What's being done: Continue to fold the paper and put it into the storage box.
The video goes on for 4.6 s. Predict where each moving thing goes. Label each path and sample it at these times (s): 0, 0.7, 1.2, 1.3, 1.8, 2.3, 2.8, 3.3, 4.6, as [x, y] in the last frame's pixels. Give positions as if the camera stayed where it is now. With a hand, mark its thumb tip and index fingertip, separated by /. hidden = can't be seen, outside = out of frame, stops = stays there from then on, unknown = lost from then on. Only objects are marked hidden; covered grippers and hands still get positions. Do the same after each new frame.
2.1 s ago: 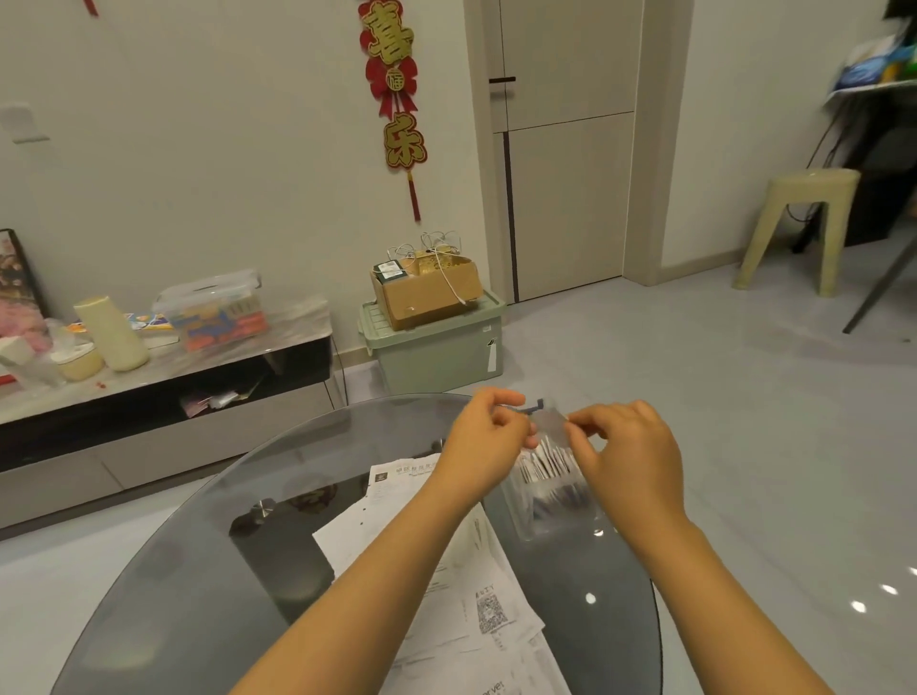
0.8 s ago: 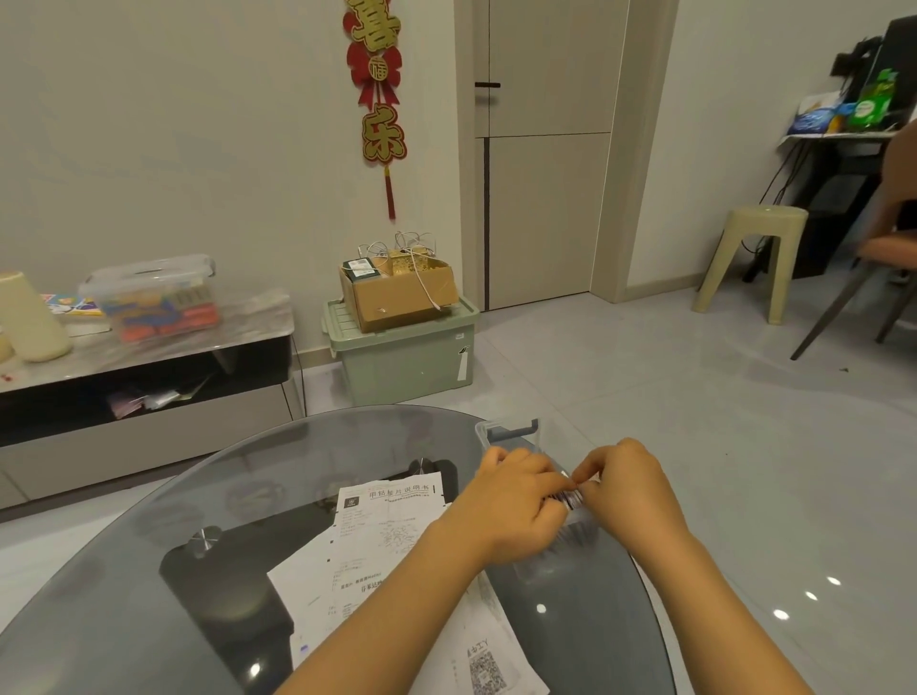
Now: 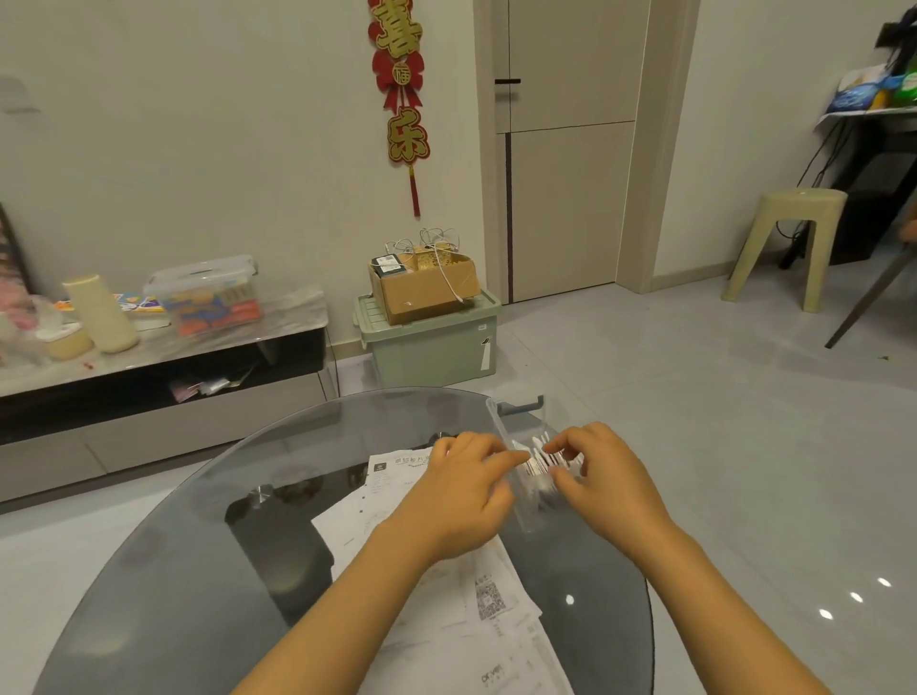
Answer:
white printed paper slip: [402, 553] [415, 576] [412, 602] [412, 605] [417, 598] [434, 608] [429, 609] [412, 597] [420, 597]
left hand: [506, 472]/[533, 446] [414, 641]/[409, 552] [419, 638]/[422, 602] [410, 625]/[410, 601] [410, 617]/[394, 537] [407, 611]/[416, 587] [439, 619]/[415, 612] [414, 631]/[405, 560] [409, 600]/[409, 573]
right hand: [551, 462]/[542, 443] [440, 624]/[426, 564] [439, 581]/[439, 594] [432, 575]/[438, 590] [419, 621]/[418, 527] [471, 585]/[441, 599] [450, 592]/[413, 577] [414, 612]/[396, 548] [423, 608]/[420, 574]

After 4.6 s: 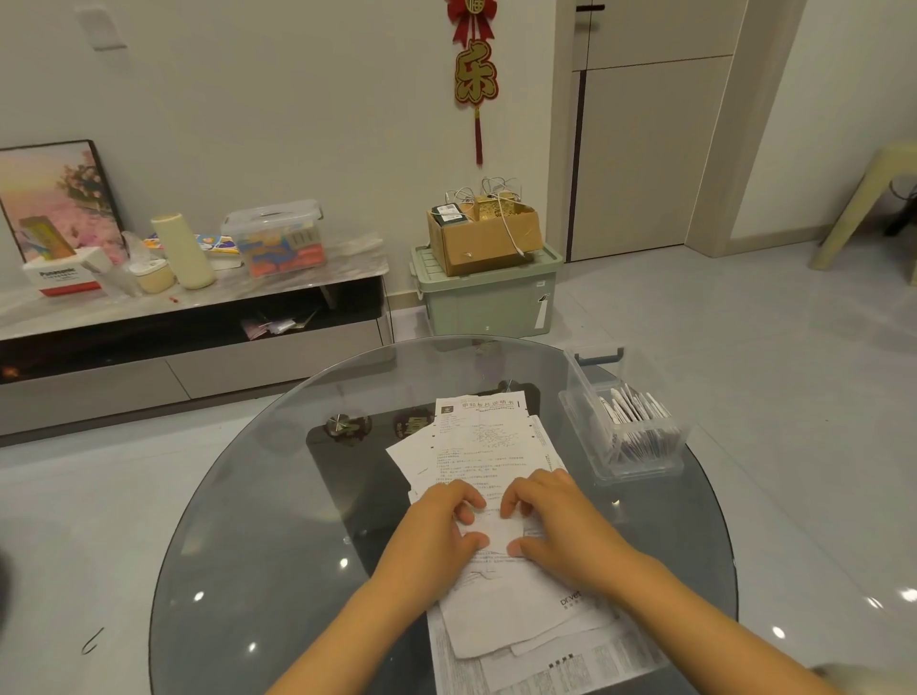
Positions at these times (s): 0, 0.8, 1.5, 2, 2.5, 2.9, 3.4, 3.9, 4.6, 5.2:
white printed paper slip: [496, 527] [518, 476] [661, 374] [673, 386] hidden hidden hidden hidden hidden hidden
white printed sheet with blue logo: [483, 444] [483, 444] [483, 444] [483, 444] [483, 444] [483, 444] [483, 444] [483, 444] [479, 472] [476, 506]
left hand: [486, 528]/[487, 504] [513, 471]/[525, 476] [634, 389]/[647, 387] [666, 410]/[667, 418] [646, 412]/[646, 433] [650, 410]/[682, 401] [656, 410]/[674, 394] [552, 503]/[555, 460] [506, 544]/[503, 507] [468, 523]/[457, 499]
right hand: [501, 537]/[497, 505] [533, 488]/[538, 495] [684, 384]/[667, 373] [683, 385]/[668, 382] [676, 394]/[654, 405] [705, 385]/[674, 370] [701, 396]/[667, 375] [595, 459]/[572, 438] [533, 546]/[527, 539] [501, 487]/[512, 475]

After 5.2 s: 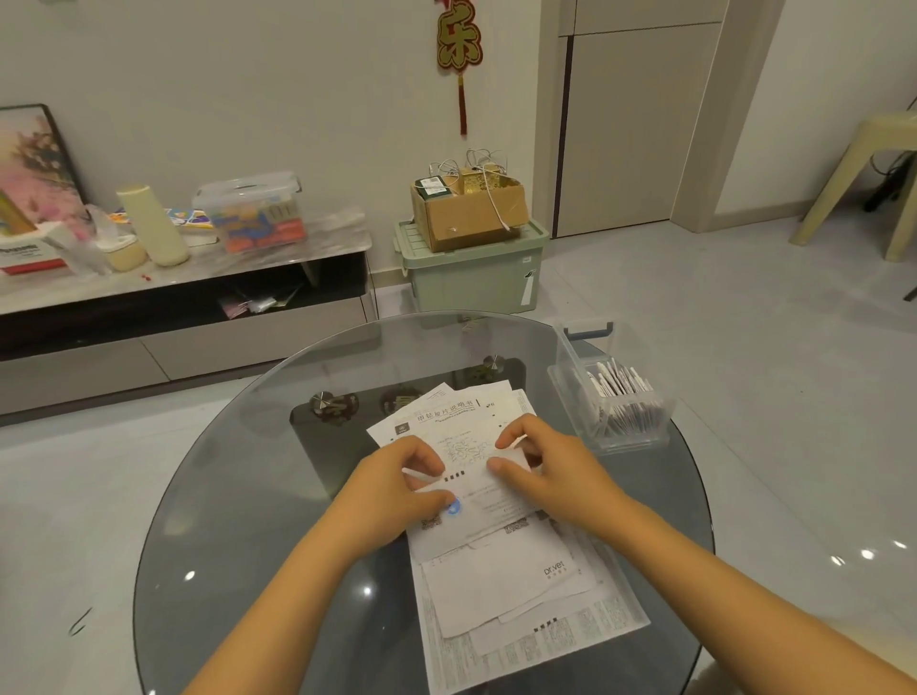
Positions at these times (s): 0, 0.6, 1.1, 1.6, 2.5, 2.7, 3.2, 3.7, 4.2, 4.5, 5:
white printed sheet with blue logo: [461, 480] [471, 465] [473, 470] [479, 486] [476, 486] [472, 493] [480, 497] [482, 483] [455, 476] stops
left hand: [454, 497]/[442, 473] [445, 485]/[452, 469] [470, 513]/[438, 413] [467, 530]/[464, 460] [466, 499]/[438, 421] [459, 507]/[432, 429] [457, 498]/[467, 466] [489, 492]/[485, 485] [455, 488]/[439, 426] [456, 485]/[447, 428] [472, 506]/[452, 483]
right hand: [486, 461]/[497, 448] [485, 418]/[490, 410] [482, 530]/[517, 387] [496, 528]/[479, 466] [497, 483]/[488, 433] [497, 505]/[481, 436] [524, 493]/[501, 497] [510, 463]/[477, 443] [464, 485]/[461, 424] [486, 466]/[460, 431] [471, 481]/[462, 459]

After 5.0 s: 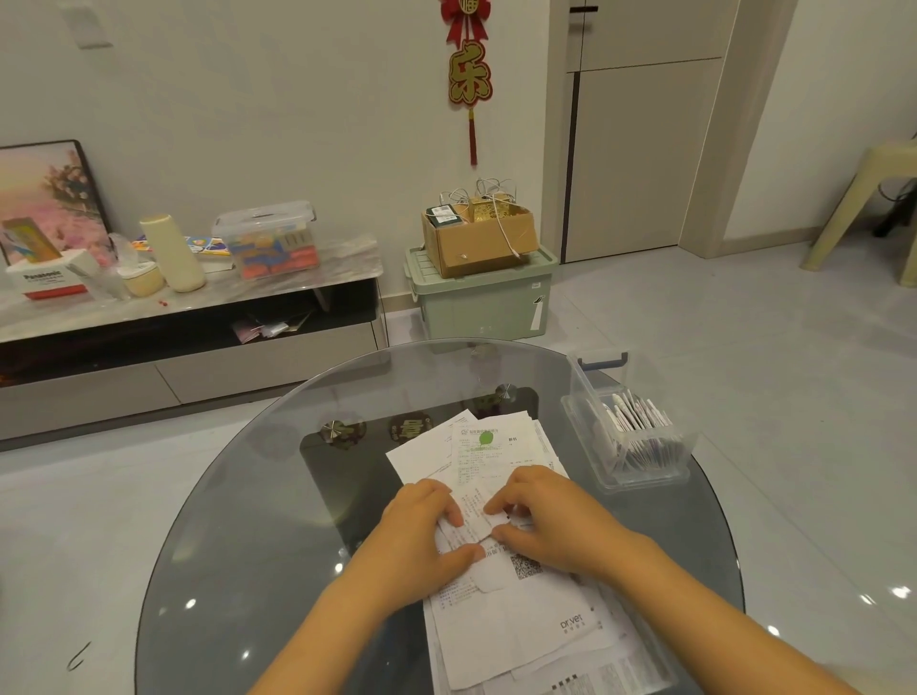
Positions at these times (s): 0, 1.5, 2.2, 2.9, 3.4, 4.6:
white printed sheet with blue logo: [474, 516] [523, 453] [664, 368] [657, 392] [662, 399] [678, 393]
left hand: [487, 544]/[466, 519] [515, 450]/[525, 455] [626, 390]/[642, 386] [650, 405]/[656, 419] [648, 410]/[657, 424] [670, 416]/[670, 436]
right hand: [486, 518]/[476, 494] [532, 438]/[530, 445] [684, 379]/[678, 382] [680, 392]/[669, 389] [672, 389]/[674, 396] [700, 396]/[695, 401]

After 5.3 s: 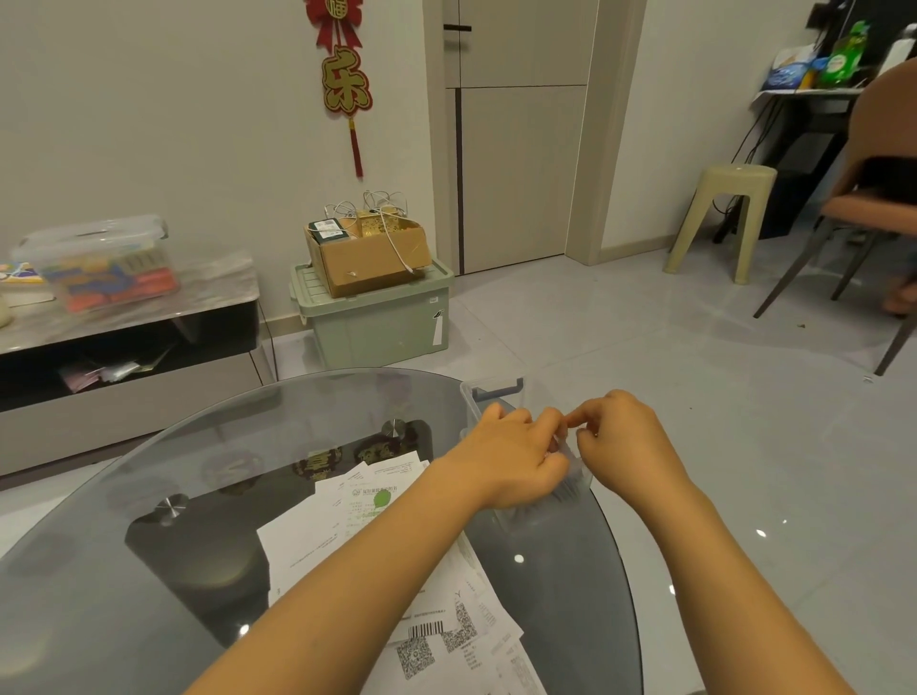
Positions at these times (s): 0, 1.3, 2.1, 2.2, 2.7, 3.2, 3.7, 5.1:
white receipt with green logo: [374, 503] hidden [392, 547] [384, 561] [375, 602] [378, 600] [385, 627] [381, 530]
left hand: [556, 452]/[560, 440] [465, 519]/[469, 459] [372, 617]/[379, 589] [373, 621]/[374, 621] [374, 649]/[354, 605] [369, 647]/[352, 538] [377, 650]/[375, 609] [369, 546]/[367, 550]
right hand: [587, 421]/[563, 414] [526, 456]/[512, 432] [404, 627]/[390, 571] [392, 634]/[382, 586] [377, 606]/[407, 608] [378, 640]/[360, 534] [370, 661]/[356, 609] [386, 523]/[393, 479]

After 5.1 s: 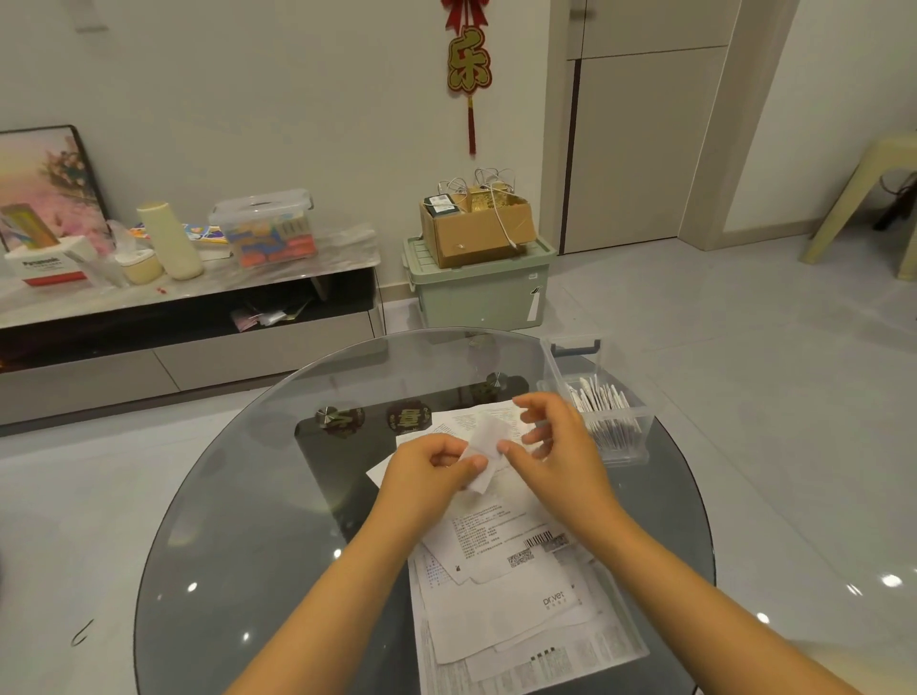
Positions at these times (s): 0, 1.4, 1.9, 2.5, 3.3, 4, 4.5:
white receipt with green logo: [487, 453] [628, 376] hidden hidden hidden hidden hidden
white receipt with red emblem: [484, 523] [484, 523] [484, 523] [484, 523] [484, 523] [483, 497] [483, 502]
left hand: [485, 453]/[483, 456] [633, 388]/[629, 410] [619, 392]/[627, 411] [626, 389]/[637, 396] [581, 413]/[598, 397] [496, 567]/[486, 493] [476, 514]/[481, 495]
right hand: [499, 438]/[508, 404] [651, 374]/[642, 374] [643, 388]/[642, 387] [663, 378]/[641, 373] [595, 403]/[580, 392] [507, 557]/[483, 511] [489, 482]/[495, 484]

